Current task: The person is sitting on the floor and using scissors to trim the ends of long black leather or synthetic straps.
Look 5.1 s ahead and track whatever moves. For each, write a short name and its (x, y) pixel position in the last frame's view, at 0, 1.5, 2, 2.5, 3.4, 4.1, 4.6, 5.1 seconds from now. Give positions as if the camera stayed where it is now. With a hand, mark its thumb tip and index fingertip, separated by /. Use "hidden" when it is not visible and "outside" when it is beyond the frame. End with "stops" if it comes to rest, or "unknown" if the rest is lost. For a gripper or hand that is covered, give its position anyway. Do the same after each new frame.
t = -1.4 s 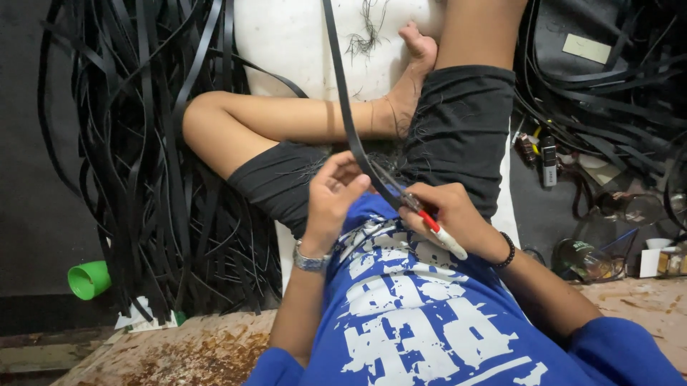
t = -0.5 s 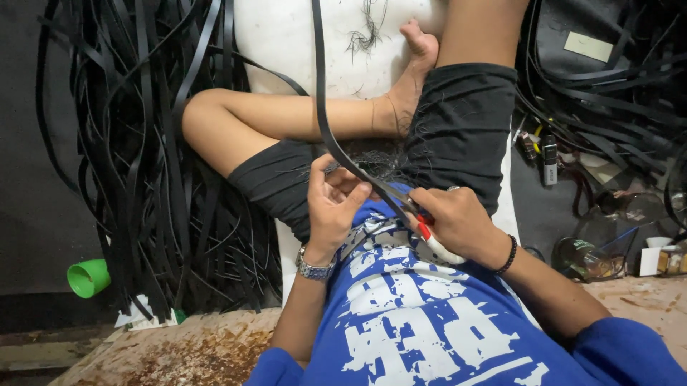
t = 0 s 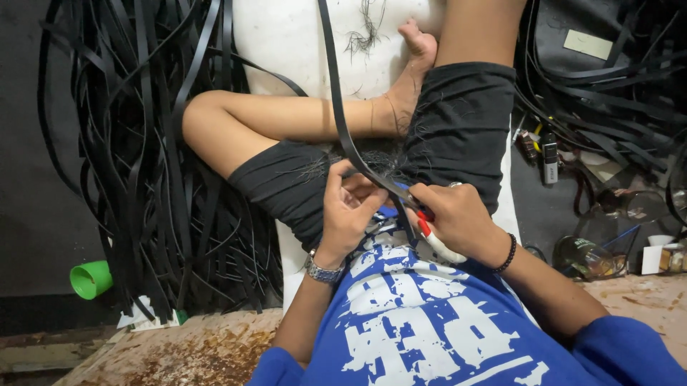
scissors with red and white handles: (420, 216) (421, 214) (421, 212) (438, 197) (432, 208) (422, 208) (425, 188) (450, 197)
long black strap: (345, 136) (344, 135) (346, 135) (352, 133) (320, 134) (341, 138) (326, 133) (324, 138)
left hand: (386, 193)/(363, 160) (379, 186)/(358, 157) (386, 188)/(363, 158) (389, 183)/(364, 152) (355, 167)/(334, 144) (374, 179)/(355, 158) (365, 168)/(343, 145) (347, 168)/(334, 147)
right hand: (406, 209)/(416, 206) (407, 207)/(419, 205) (406, 204)/(422, 205) (408, 194)/(416, 200) (420, 206)/(419, 192) (411, 206)/(420, 199) (400, 190)/(402, 187) (429, 203)/(435, 203)

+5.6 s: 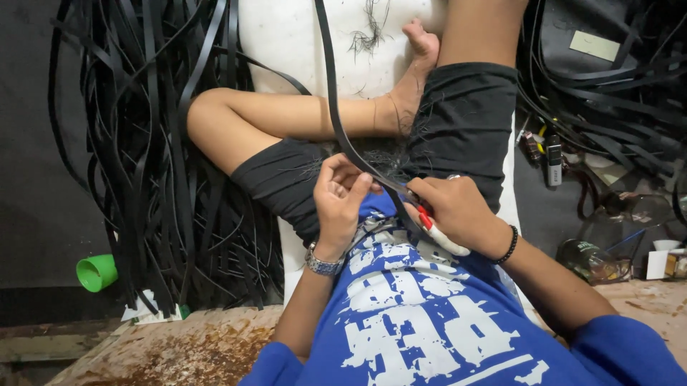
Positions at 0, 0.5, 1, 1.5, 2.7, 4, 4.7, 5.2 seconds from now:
scissors with red and white handles: (420, 210) (420, 208) (438, 201) (440, 210) (423, 211) (423, 209) (432, 207) (429, 209)
long black strap: (341, 137) (346, 135) (311, 134) (361, 135) (346, 137) (357, 136) (366, 137) (336, 134)
left hand: (368, 176)/(353, 157) (378, 179)/(363, 161) (336, 160)/(320, 145) (377, 176)/(373, 163) (366, 174)/(358, 157) (389, 183)/(377, 167) (386, 178)/(379, 162) (368, 169)/(354, 153)

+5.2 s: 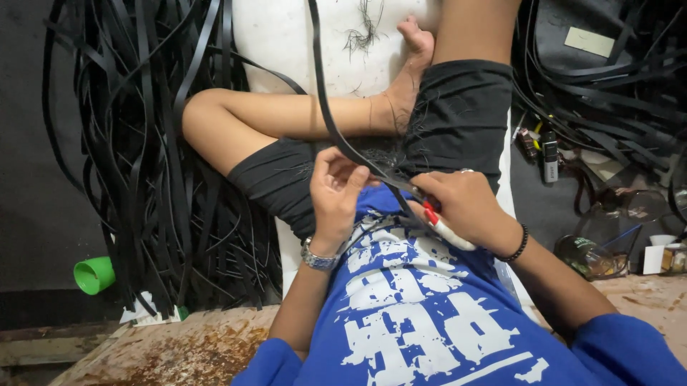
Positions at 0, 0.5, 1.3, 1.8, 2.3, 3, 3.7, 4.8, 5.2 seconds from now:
scissors with red and white handles: (427, 207) (421, 205) (420, 202) (433, 207) (427, 203) (420, 202) (430, 191) (434, 189) (419, 205)
long black strap: (334, 133) (346, 133) (349, 136) (356, 136) (337, 135) (349, 143) (354, 148) (324, 133) (332, 145)
left hand: (366, 167)/(352, 151) (379, 175)/(362, 154) (389, 182)/(371, 162) (370, 167)/(363, 148) (369, 167)/(350, 145) (386, 182)/(369, 157) (385, 184)/(370, 164) (349, 155)/(336, 139) (363, 175)/(351, 159)
right hand: (411, 203)/(420, 192) (410, 200)/(420, 195) (409, 197)/(423, 195) (413, 203)/(416, 208) (411, 203)/(420, 195) (411, 200)/(422, 195) (414, 188)/(421, 188) (417, 195)/(429, 182) (406, 201)/(417, 196)

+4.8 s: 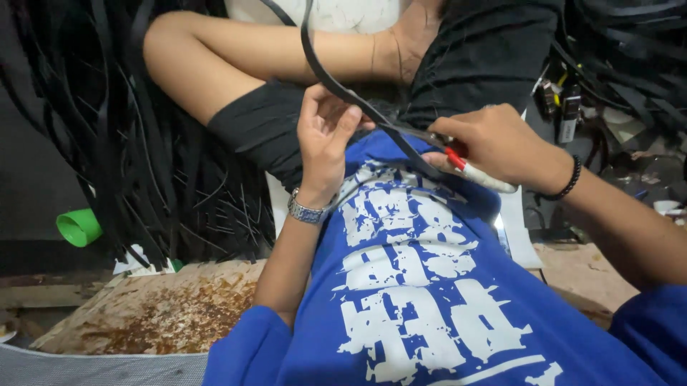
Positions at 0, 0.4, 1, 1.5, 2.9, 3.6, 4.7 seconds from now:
scissors with red and white handles: (448, 150) (430, 168) (438, 164) (440, 171) (446, 166) (437, 170) (465, 187)
long black strap: (327, 81) (336, 96) (360, 93) (355, 90) (376, 95) (348, 88) (320, 93)
left hand: (356, 108)/(341, 89) (370, 132)/(357, 113) (395, 138)/(379, 111) (374, 125)/(364, 100) (390, 131)/(383, 110) (381, 130)/(362, 104) (340, 114)/(314, 88)
right hand: (429, 156)/(443, 142) (416, 163)/(428, 157) (425, 159)/(440, 158) (429, 166)/(439, 162) (422, 163)/(430, 168) (424, 166)/(438, 164) (463, 194)/(458, 169)

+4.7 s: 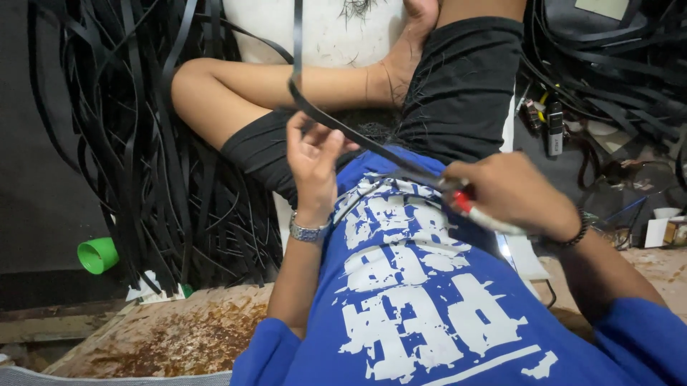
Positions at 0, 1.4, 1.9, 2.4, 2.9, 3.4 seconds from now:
scissors with red and white handles: (458, 197) (437, 179) (425, 181) (422, 181) (414, 190) (420, 185)
long black strap: (317, 114) (319, 111) (336, 111) (346, 112) (320, 114) (334, 119)
left hand: (336, 133)/(311, 110) (349, 136)/(330, 116) (375, 151)/(345, 116) (382, 157)/(358, 124) (337, 132)/(320, 107) (362, 144)/(332, 116)
right hand: (457, 204)/(451, 180) (416, 178)/(423, 169) (413, 177)/(426, 177) (410, 177)/(426, 174) (400, 189)/(415, 185) (409, 182)/(419, 178)

